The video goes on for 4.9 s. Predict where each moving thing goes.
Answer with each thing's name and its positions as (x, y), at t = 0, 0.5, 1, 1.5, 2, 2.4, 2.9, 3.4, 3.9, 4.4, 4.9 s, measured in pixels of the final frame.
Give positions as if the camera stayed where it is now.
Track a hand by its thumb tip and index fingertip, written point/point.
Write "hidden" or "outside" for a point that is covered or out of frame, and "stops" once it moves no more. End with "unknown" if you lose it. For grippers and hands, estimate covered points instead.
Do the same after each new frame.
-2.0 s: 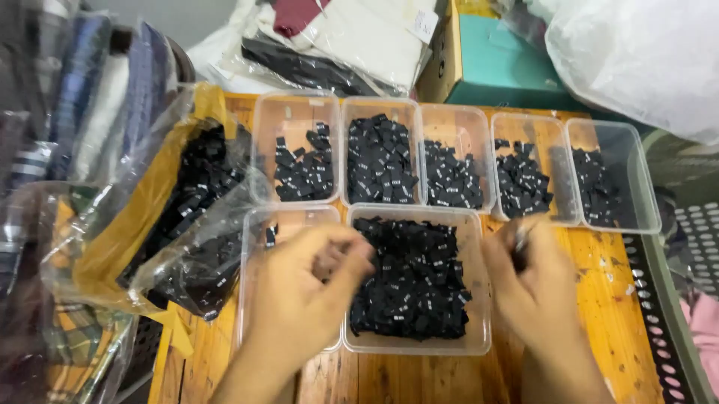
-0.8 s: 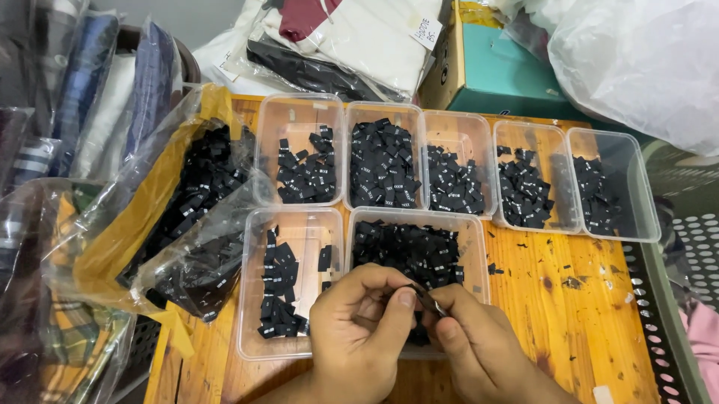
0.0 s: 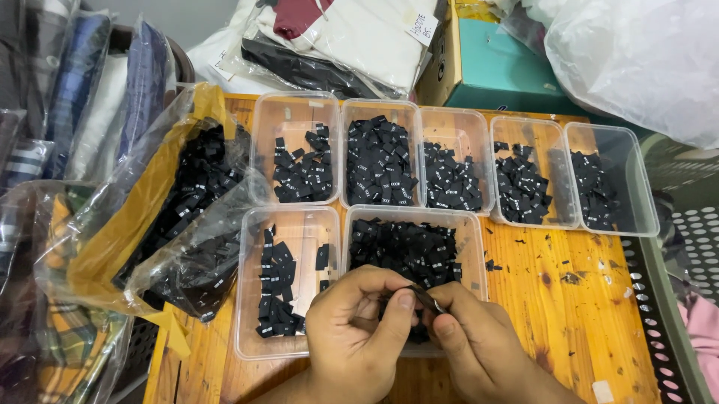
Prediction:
black thread snips: (431, 303) (430, 301) (435, 299) (434, 299) (491, 297) (502, 286) (499, 283) (502, 274) (514, 236) (435, 179) (446, 246)
small black fabric label: (411, 290) (410, 289) (413, 288) (415, 289) (447, 313) (454, 301) (452, 297) (453, 284) (464, 231) hidden hidden
left hand: (407, 294)/(410, 291) (406, 294)/(410, 291) (407, 292)/(412, 289) (412, 294)/(416, 291) (455, 326)/(447, 284) (383, 285)/(399, 258) (370, 283)/(389, 269) (351, 275)/(360, 264) (333, 269)/(323, 281) (321, 268)/(313, 272) (359, 259)/(374, 247)
right hand: (440, 319)/(421, 311) (439, 319)/(421, 309) (445, 316)/(422, 315) (444, 317)/(422, 312) (460, 312)/(459, 317) (466, 296)/(465, 301) (464, 292)/(463, 303) (465, 283)/(468, 291) (475, 237)/(472, 249) (418, 184)/(421, 160) (441, 258)/(422, 235)

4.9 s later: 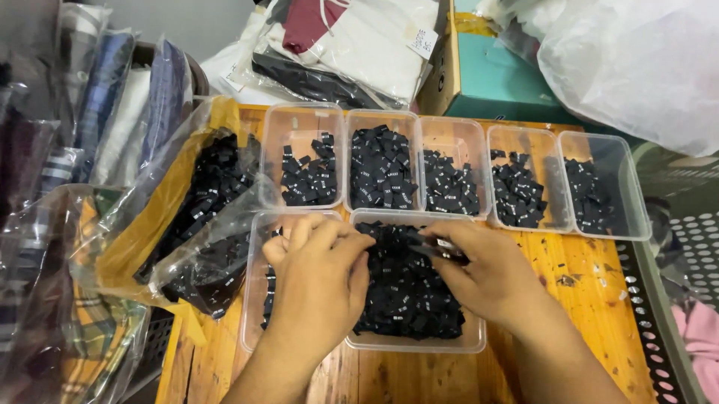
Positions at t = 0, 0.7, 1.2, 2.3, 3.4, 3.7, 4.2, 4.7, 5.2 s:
black thread snips: (443, 248) (498, 238) (467, 267) (462, 276) (413, 280) stops
small black fabric label: hidden hidden (417, 276) (413, 281) (390, 268) stops
left hand: (361, 259)/(374, 248) (386, 292)/(382, 297) (420, 287)/(404, 278) (418, 287)/(421, 271) (386, 276)/(385, 266) (387, 276)/(389, 269) (387, 278)/(389, 270) stops
right hand: (438, 259)/(421, 237) (470, 230)/(463, 228) (429, 275)/(426, 266) (423, 286)/(426, 286) (420, 295)/(413, 303) stops

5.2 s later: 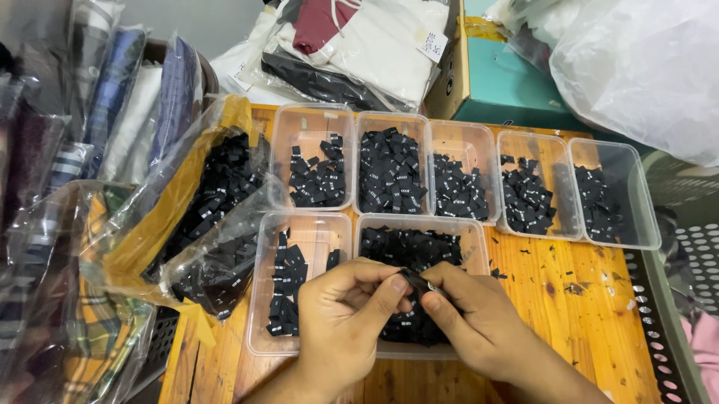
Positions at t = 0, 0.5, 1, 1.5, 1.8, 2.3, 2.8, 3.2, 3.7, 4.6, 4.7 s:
black thread snips: (422, 283) (423, 285) (424, 286) (439, 268) (429, 274) (423, 280) stops
left hand: (401, 283)/(402, 278) (404, 286)/(403, 283) (404, 286)/(403, 283) (402, 280)/(408, 266) (397, 277)/(403, 263) (399, 280)/(403, 271) stops
right hand: (428, 299)/(420, 304) (429, 300)/(422, 305) (429, 301)/(419, 306) (448, 281)/(438, 298) (439, 292)/(423, 294) (428, 298)/(412, 297) stops

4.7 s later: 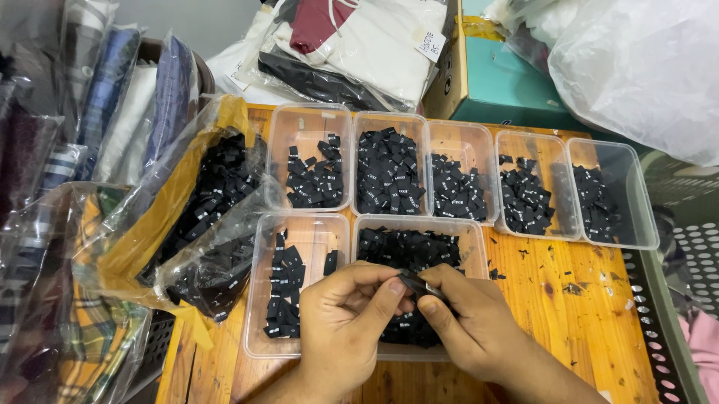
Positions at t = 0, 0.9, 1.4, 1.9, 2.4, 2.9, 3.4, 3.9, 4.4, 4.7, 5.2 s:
black thread snips: (421, 285) (421, 285) (425, 280) (423, 285) (424, 285) (421, 283) (443, 288) (454, 301) (468, 287) (449, 278) (429, 281)
small black fabric label: (402, 276) (402, 276) (403, 275) (404, 279) (405, 279) (401, 274) (407, 279) (414, 284) (420, 288) (411, 280) (403, 274)
left hand: (397, 284)/(401, 277) (398, 284)/(401, 277) (399, 284)/(402, 280) (401, 286)/(406, 283) (401, 287)/(406, 285) (396, 283)/(401, 276) (436, 322)/(439, 319) (442, 345)/(446, 340) (423, 302)/(420, 281) (406, 288)/(413, 274) (399, 281)/(402, 275)
right hand: (427, 302)/(416, 300) (426, 301)/(417, 299) (434, 295)/(420, 296) (428, 300)/(417, 303) (430, 297)/(419, 300) (428, 301)/(416, 301) (436, 298)/(417, 303) (437, 329)/(442, 330) (432, 290)/(433, 290) (455, 291)/(424, 278) (434, 299)/(419, 288)

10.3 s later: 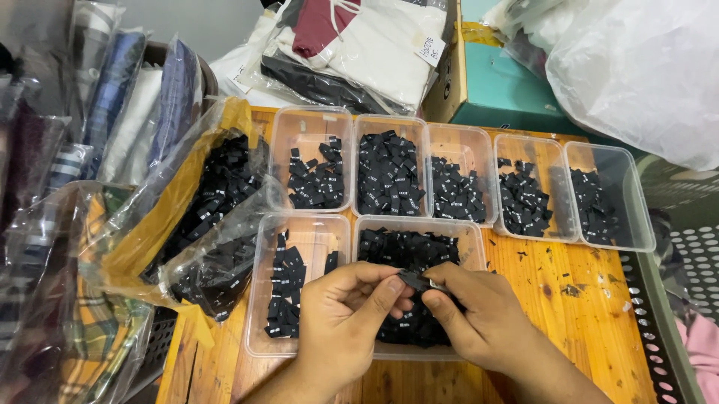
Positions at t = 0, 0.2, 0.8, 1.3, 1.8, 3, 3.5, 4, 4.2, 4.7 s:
black thread snips: (426, 283) (425, 284) (427, 285) (425, 286) (428, 283) (463, 275) (449, 191) (498, 229) (515, 231) (497, 244)
small black fabric label: (402, 275) (403, 276) (404, 279) (403, 281) (406, 280) (424, 283) hidden hidden hidden hidden
left hand: (396, 283)/(401, 275) (397, 283)/(402, 277) (402, 287)/(406, 283) (400, 291)/(400, 284) (402, 288)/(405, 286) (401, 288)/(406, 258) (368, 272)/(369, 251) (352, 266)/(356, 250) (383, 272)/(394, 264) (402, 290)/(406, 297)
right hand: (429, 297)/(421, 294) (428, 295)/(421, 295) (431, 296)/(419, 295) (430, 300)/(419, 296) (434, 295)/(418, 296) (433, 282)/(434, 287) (437, 195)/(440, 195) (480, 228)/(471, 230) (494, 227)/(481, 223) (471, 247)/(467, 237)

